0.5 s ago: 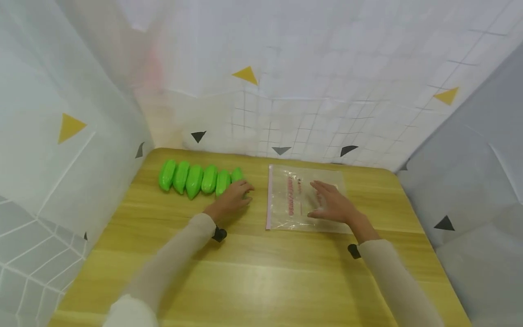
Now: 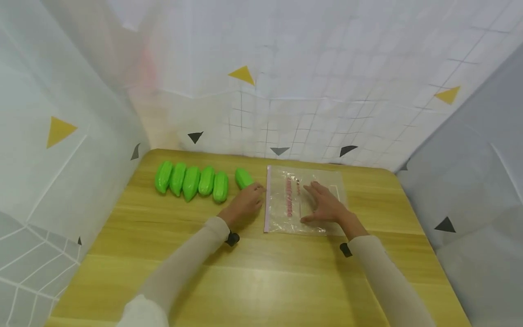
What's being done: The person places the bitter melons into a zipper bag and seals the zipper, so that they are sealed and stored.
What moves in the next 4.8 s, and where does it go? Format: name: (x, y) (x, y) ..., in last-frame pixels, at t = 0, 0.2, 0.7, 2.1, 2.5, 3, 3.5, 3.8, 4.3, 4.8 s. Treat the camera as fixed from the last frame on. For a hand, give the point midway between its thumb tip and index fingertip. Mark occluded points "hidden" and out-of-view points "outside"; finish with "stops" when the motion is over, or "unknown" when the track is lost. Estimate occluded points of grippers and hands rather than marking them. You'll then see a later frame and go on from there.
left hand: (269, 194) (262, 192) (269, 194) (292, 201) (296, 204) (301, 198) (300, 190) (300, 195) (303, 202) (300, 208)

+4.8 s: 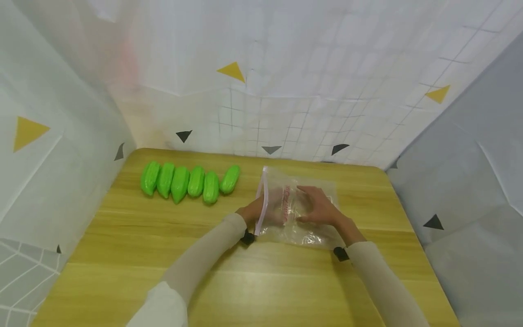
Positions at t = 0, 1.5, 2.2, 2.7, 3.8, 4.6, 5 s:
left hand: (293, 208) (292, 210) (296, 218) (295, 220) (300, 218) (273, 197) (251, 178)
right hand: (303, 203) (305, 199) (308, 193) (310, 191) (306, 207) stops

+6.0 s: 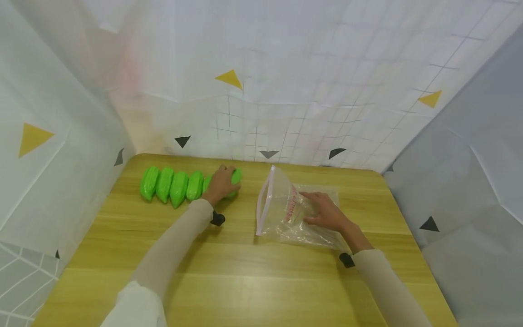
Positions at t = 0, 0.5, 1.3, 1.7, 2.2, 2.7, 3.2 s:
green toy bitter melon: (235, 182) (245, 184) (259, 195) (271, 198) (280, 203) (282, 207) (284, 211)
left hand: (243, 176) (253, 177) (268, 187) (276, 192) (284, 195) (286, 197) (289, 203)

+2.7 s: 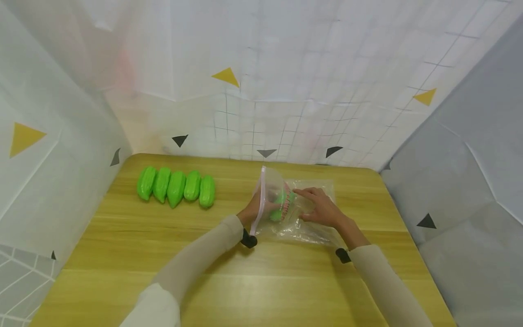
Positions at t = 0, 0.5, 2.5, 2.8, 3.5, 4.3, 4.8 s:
green toy bitter melon: (279, 205) (282, 210) hidden hidden (309, 206) stops

